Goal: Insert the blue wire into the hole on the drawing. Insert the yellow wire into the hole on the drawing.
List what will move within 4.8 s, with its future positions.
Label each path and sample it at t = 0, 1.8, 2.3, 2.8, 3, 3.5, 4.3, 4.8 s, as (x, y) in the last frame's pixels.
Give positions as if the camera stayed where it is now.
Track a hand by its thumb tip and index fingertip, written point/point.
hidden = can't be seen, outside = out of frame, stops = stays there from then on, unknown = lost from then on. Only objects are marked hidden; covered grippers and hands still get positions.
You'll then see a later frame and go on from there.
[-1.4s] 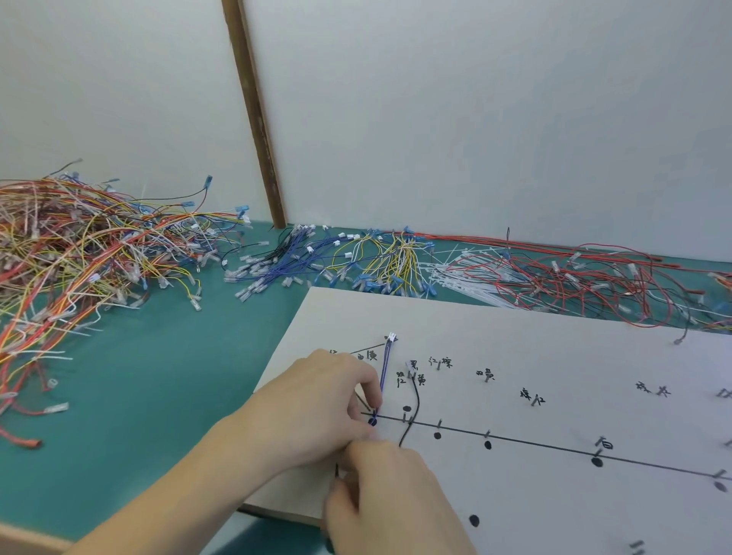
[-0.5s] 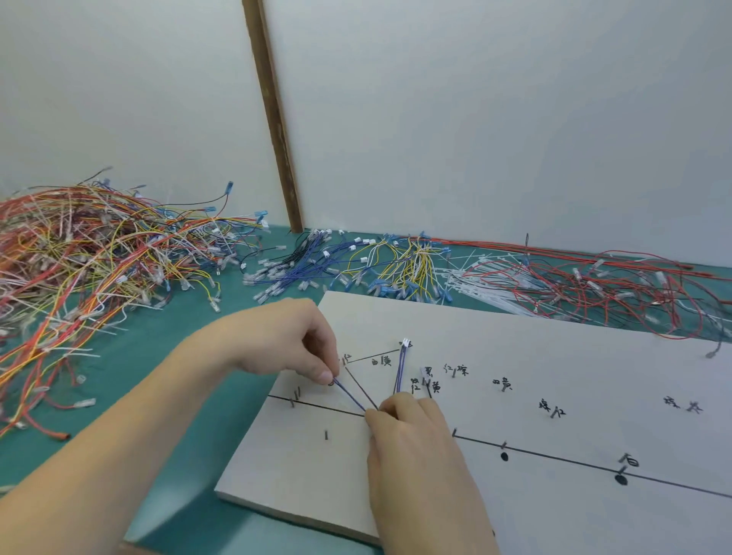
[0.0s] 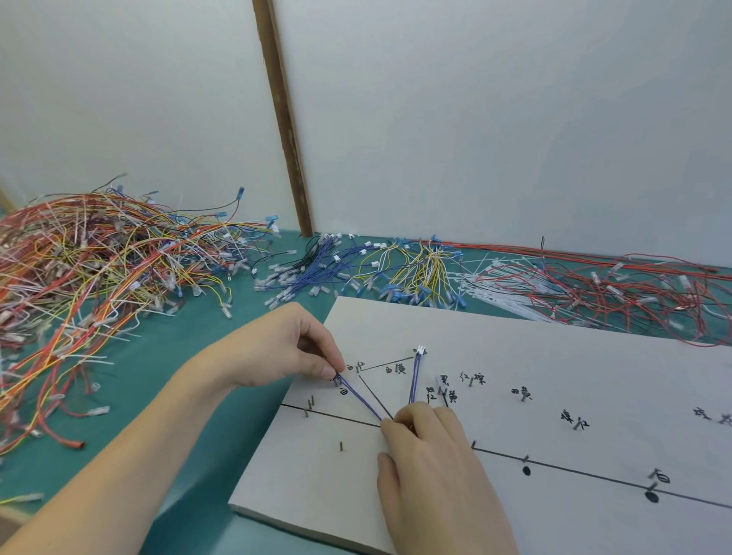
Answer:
blue wire pair with white connector: (377, 417) (404, 425) stops
yellow and white wire with blue terminals: hidden hidden hidden hidden hidden hidden (439, 440) (373, 397)
left hand: (329, 374)/(342, 369) (429, 236)/(430, 247) unknown

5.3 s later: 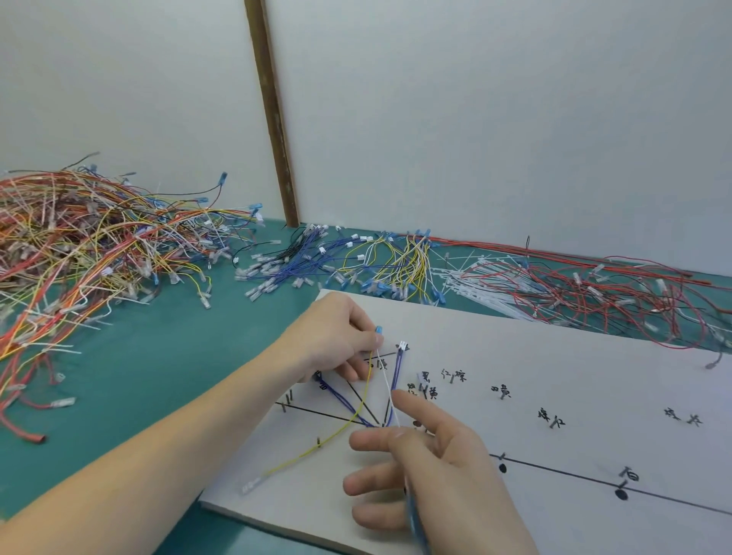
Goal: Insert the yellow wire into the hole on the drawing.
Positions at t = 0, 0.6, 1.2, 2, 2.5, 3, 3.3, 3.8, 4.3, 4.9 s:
yellow and white wire with blue terminals: (363, 400) (364, 409) (375, 415) (383, 415) (385, 443) (393, 444) (398, 454) (407, 437) (408, 440) (421, 438)
left hand: (377, 340)/(371, 348) (364, 391)/(361, 390) (359, 430)/(362, 431) (371, 445)/(374, 437) (361, 442)/(372, 437) (381, 441)/(385, 434) (376, 439)/(390, 430) (383, 427)/(404, 427) (386, 434)/(401, 438) (415, 436)/(424, 410)
right hand: (390, 441)/(393, 383) (390, 469)/(390, 445) (377, 490)/(378, 444) (380, 502)/(350, 493) (336, 528)/(364, 470) (424, 501)/(403, 449) (451, 493)/(432, 506) (474, 399)/(472, 413) (461, 412)/(466, 425) (414, 381)/(424, 377)

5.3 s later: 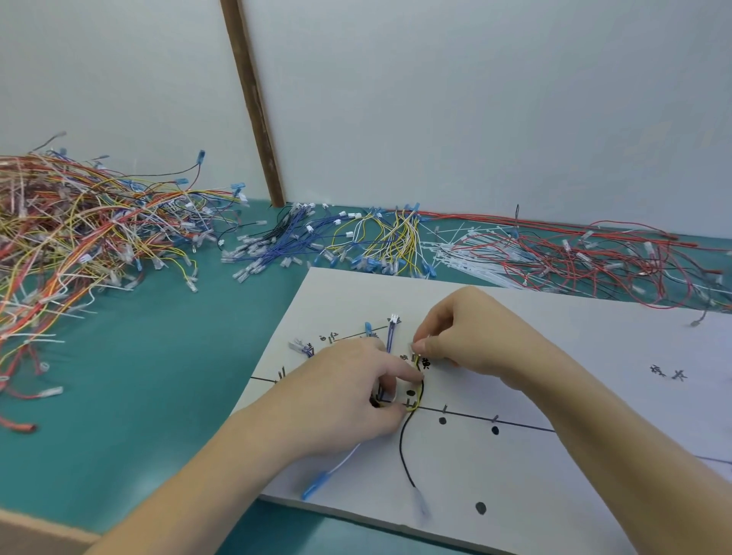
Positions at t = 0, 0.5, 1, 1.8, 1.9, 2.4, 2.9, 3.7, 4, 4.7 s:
yellow and white wire with blue terminals: (414, 406) (417, 389) (416, 388) (419, 387) (420, 386) (393, 412) (373, 393) (365, 360) (368, 360) (369, 370)
left hand: (405, 400)/(431, 375) (425, 398)/(421, 374) (430, 399)/(424, 367) (425, 401)/(423, 370) (424, 393)/(421, 373) (357, 417)/(355, 400) (317, 439)/(341, 428) (303, 343)/(312, 345) (303, 338)/(311, 344) (308, 343)/(314, 340)
right hand: (413, 346)/(417, 349) (418, 352)/(424, 354) (421, 357)/(426, 363) (427, 350)/(433, 362) (428, 341)/(432, 355) (449, 333)/(434, 339) (382, 394)/(366, 389) (361, 383)/(342, 381) (363, 385)/(342, 382) (366, 400)/(355, 398)

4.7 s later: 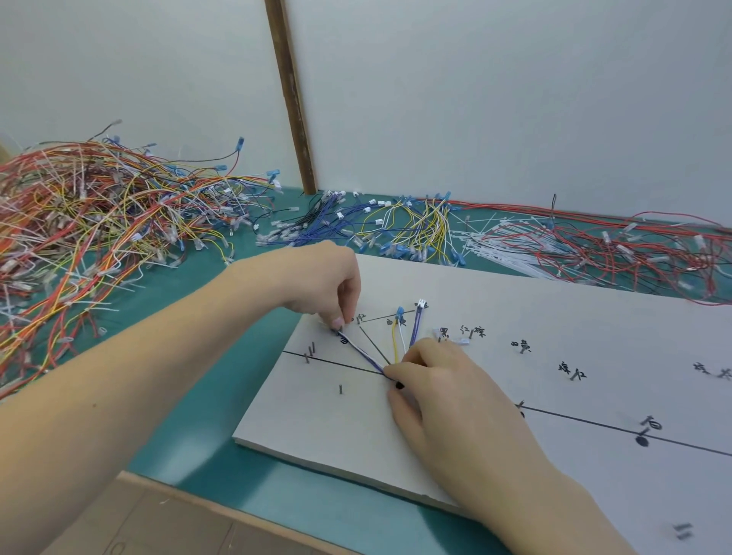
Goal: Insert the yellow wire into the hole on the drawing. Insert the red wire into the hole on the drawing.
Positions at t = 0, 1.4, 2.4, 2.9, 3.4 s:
yellow and white wire with blue terminals: (396, 349) (412, 385) stops
left hand: (338, 322)/(343, 320) (374, 327)/(396, 331) (344, 264)/(354, 259) (346, 267)/(357, 264) (346, 266)/(357, 264)
right hand: (393, 376)/(382, 375) (475, 495)/(441, 501) (482, 310)/(461, 309) (451, 237)/(440, 237) (510, 218)/(500, 211)

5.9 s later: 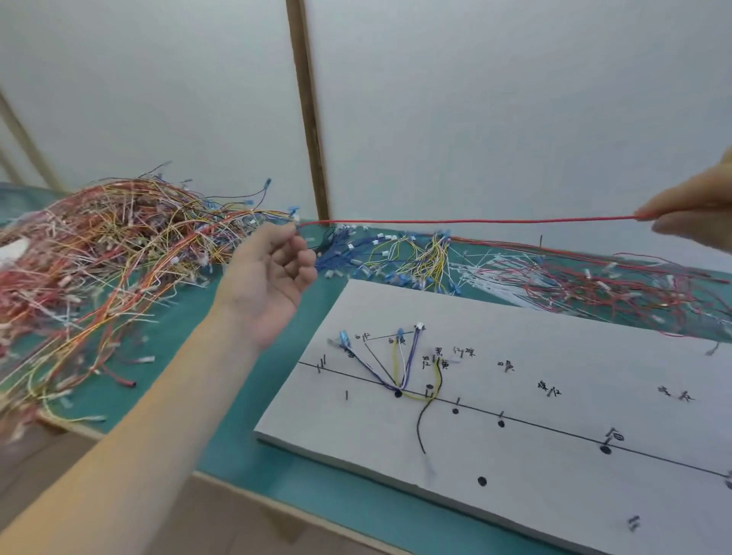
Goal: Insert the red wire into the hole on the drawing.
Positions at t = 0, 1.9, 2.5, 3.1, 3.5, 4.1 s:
long red wire with blue terminal: hidden hidden (637, 478) (511, 435) stops

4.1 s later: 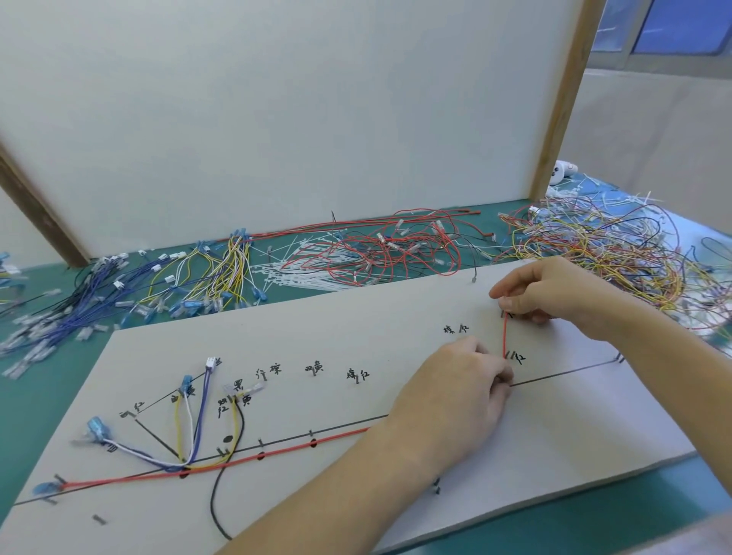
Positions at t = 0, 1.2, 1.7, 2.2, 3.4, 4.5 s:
long red wire with blue terminal: (349, 433) (352, 431) (386, 424) (350, 440) stops
bunch of thin red and brown wires: hidden hidden hidden hidden (350, 243) (372, 138)
left hand: (505, 376)/(512, 373) (494, 385)/(501, 370) (418, 375)/(426, 350) (152, 332)/(155, 321) (161, 340)/(166, 328) (158, 337)/(164, 328)
right hand: (504, 307)/(495, 301) (492, 304)/(489, 298) (492, 290)/(489, 298) (420, 259)/(415, 266) (338, 224)/(346, 229) (355, 71)/(355, 73)

